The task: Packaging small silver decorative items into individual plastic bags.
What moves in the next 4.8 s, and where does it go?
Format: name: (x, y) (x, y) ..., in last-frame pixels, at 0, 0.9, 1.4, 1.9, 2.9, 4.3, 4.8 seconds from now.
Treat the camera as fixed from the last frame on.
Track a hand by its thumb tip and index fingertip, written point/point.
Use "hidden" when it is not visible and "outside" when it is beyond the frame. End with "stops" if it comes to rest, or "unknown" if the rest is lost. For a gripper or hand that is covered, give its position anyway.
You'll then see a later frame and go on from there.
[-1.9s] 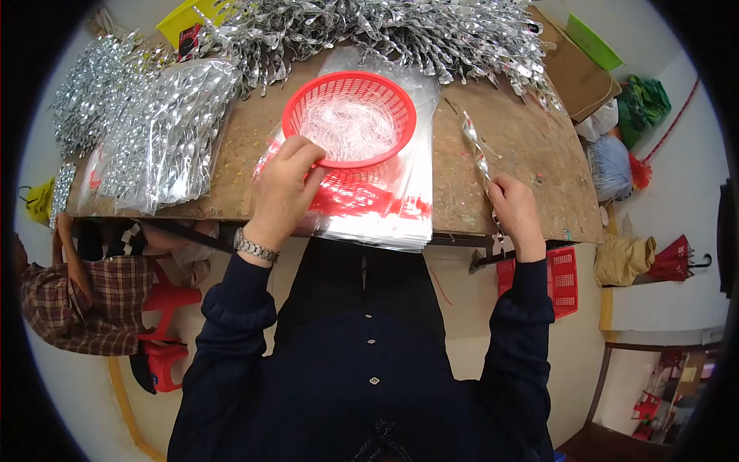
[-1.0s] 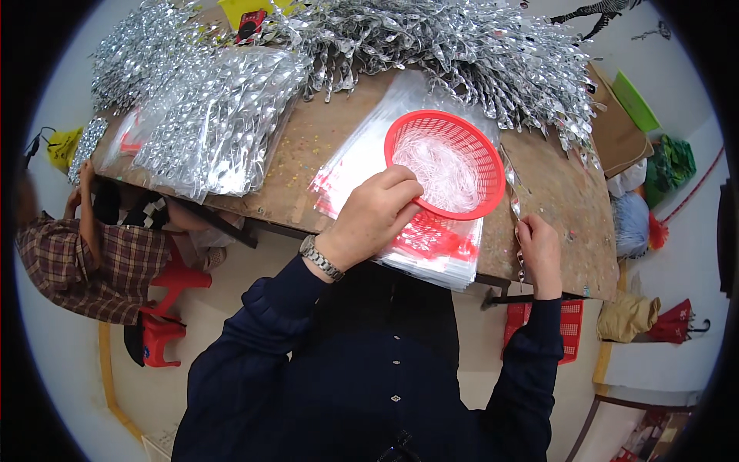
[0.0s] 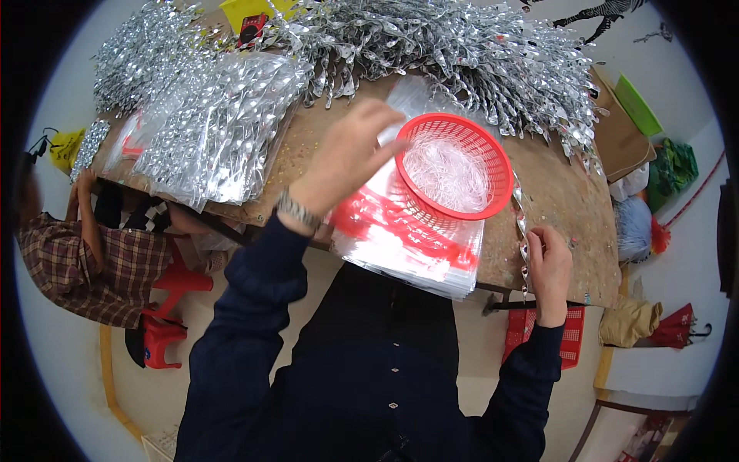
twisted silver strip: hidden (395, 38) (379, 108) (468, 296) (365, 263) stops
left hand: (406, 146)/(401, 119) (395, 49)/(396, 47) (379, 94)/(379, 80) (447, 296)/(464, 269) (398, 232)/(401, 243) (394, 217)/(406, 219) (396, 215)/(406, 218)
right hand: (536, 234)/(538, 234) (505, 258)/(508, 252) (508, 248)/(507, 238) (461, 297)/(477, 282) (471, 166)/(471, 161) (471, 148)/(476, 154) (477, 142)/(480, 149)

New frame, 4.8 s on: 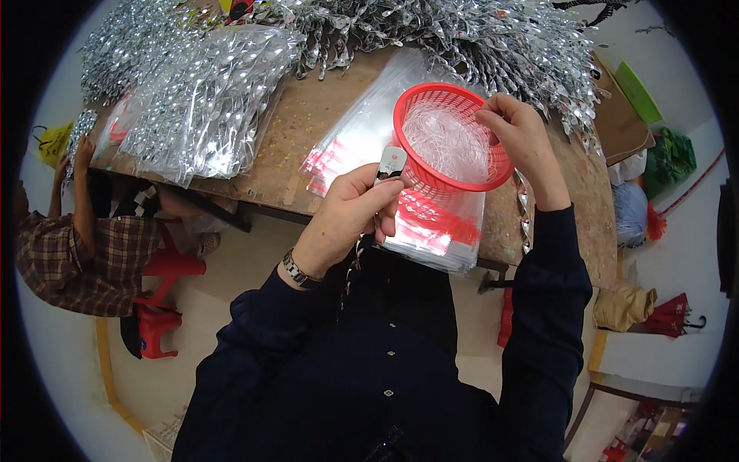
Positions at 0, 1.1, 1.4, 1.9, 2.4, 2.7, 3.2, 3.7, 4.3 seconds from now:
twisted silver strip: (365, 231) (388, 185) (396, 175) (406, 174) (393, 165) (392, 166) (388, 190) (375, 231) (376, 245)
thin white string: (477, 125) (469, 130) (466, 131) (466, 134) (463, 124) (466, 115) (468, 135) (462, 186) (448, 218)
left hand: (396, 184)/(407, 188) (443, 116)/(443, 118) (457, 110)/(456, 108) (467, 115)/(462, 118) (449, 112)/(443, 116) (454, 111)/(446, 118) (451, 140)/(447, 148) (414, 173)/(413, 188) (421, 205)/(417, 216)

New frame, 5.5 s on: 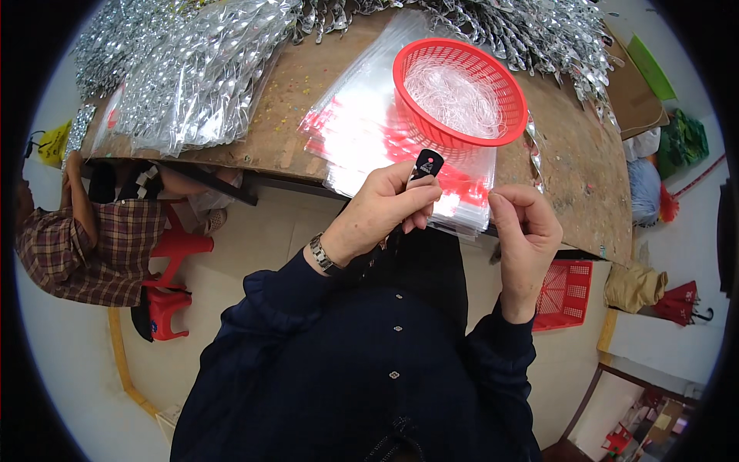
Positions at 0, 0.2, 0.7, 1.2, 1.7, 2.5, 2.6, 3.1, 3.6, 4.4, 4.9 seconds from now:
twisted silver strip: (393, 226) (396, 229) (397, 231) (395, 231) (406, 220) (414, 213) (417, 213) (425, 209) (426, 210) (450, 208) (470, 216)
thin white string: (464, 191) (462, 193) (454, 195) (451, 199) (449, 206) (464, 199) (463, 197) (461, 188) (462, 189) (472, 194) (483, 210)
left hand: (435, 188)/(433, 197) (431, 186)/(440, 188) (431, 187)/(447, 188) (438, 196)/(431, 205) (441, 204)/(439, 212) (435, 194)/(449, 197) (433, 190)/(452, 197) (432, 185)/(454, 199) (434, 189)/(454, 198) (447, 211)/(462, 210) (463, 227)/(475, 217)
right hand: (493, 198)/(495, 194) (483, 202)/(487, 198) (472, 201)/(477, 199) (466, 209)/(471, 200) (464, 209)/(455, 196) (473, 213)/(481, 215) (473, 210)/(481, 213) (472, 207)/(480, 207) (474, 204)/(481, 205) (477, 200)/(483, 197) (493, 210)/(492, 208)

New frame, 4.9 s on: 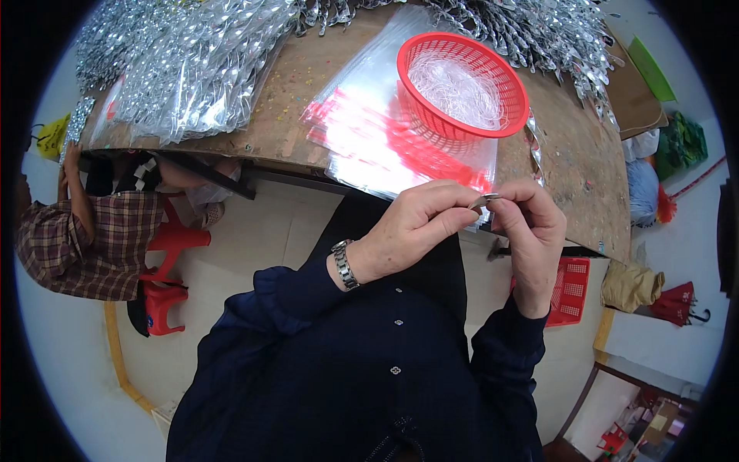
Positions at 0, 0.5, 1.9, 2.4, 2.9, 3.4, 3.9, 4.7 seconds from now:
twisted silver strip: (473, 206) (458, 221) (420, 219) (419, 219) (414, 229) hidden hidden hidden
thin white string: (487, 200) (466, 216) (440, 217) (451, 206) (460, 176) (454, 194) (453, 187) (446, 193)
left hand: (467, 216)/(479, 207) (450, 210)/(458, 213) (392, 136)/(403, 147) (413, 139)/(418, 147) (442, 167)/(451, 151) (451, 185)/(459, 161) (438, 170)/(454, 160) (440, 173)/(452, 153)
right hand: (497, 200)/(496, 197) (479, 219)/(480, 217) (497, 251)/(498, 239) (495, 205)/(491, 205) (466, 195)/(464, 180) (458, 198)/(455, 193) (469, 192)/(465, 192) (453, 200)/(453, 196)

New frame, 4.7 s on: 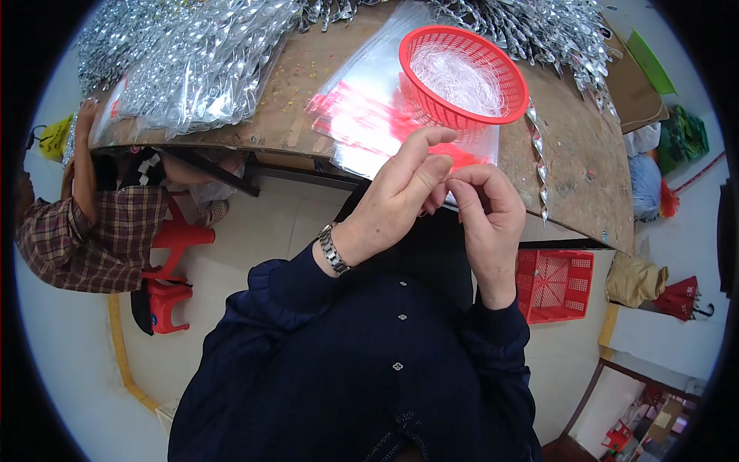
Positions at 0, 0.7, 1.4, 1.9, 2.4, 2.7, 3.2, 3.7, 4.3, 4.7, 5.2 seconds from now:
thin white string: (448, 178) (462, 170) (458, 164) (456, 173) (454, 175) (453, 173) (480, 176) (484, 176) (494, 179) (485, 175) (477, 186)
left hand: (442, 157)/(453, 139) (449, 166)/(454, 169) (446, 164)/(453, 164) (448, 168)/(455, 167) (447, 168)/(454, 165) (446, 168)/(454, 167) (458, 174)/(463, 172) (471, 178)/(476, 180) (472, 181)/(477, 183) (467, 179)/(472, 183) (471, 189)/(478, 189)
right hand: (455, 185)/(455, 181) (474, 175)/(473, 164) (454, 186)/(458, 156) (453, 187)/(456, 157) (449, 191)/(456, 156) (447, 192)/(454, 157) (504, 176)/(500, 133) (503, 179)/(503, 167) (513, 177)/(511, 182) (492, 194)/(493, 195) (485, 216)/(487, 211)

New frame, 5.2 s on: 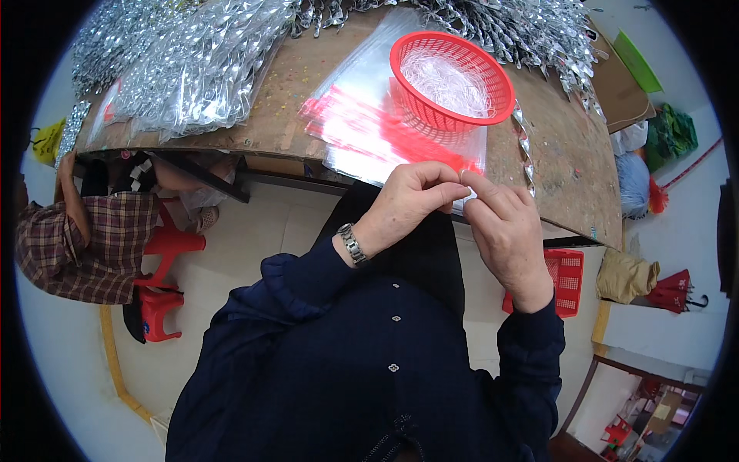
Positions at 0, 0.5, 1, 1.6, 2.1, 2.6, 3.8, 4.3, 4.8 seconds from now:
left hand: (461, 188)/(467, 188) (461, 186)/(467, 192) (457, 191)/(465, 198) (461, 201)/(465, 209) (457, 194)/(461, 199) stops
right hand: (475, 213)/(477, 209) (471, 214)/(471, 211) (481, 199)/(481, 197) (478, 196)/(478, 194) (474, 201)/(474, 195) (471, 198)/(473, 193) (470, 197)/(472, 195) (484, 191)/(473, 188) (502, 188)/(468, 180)

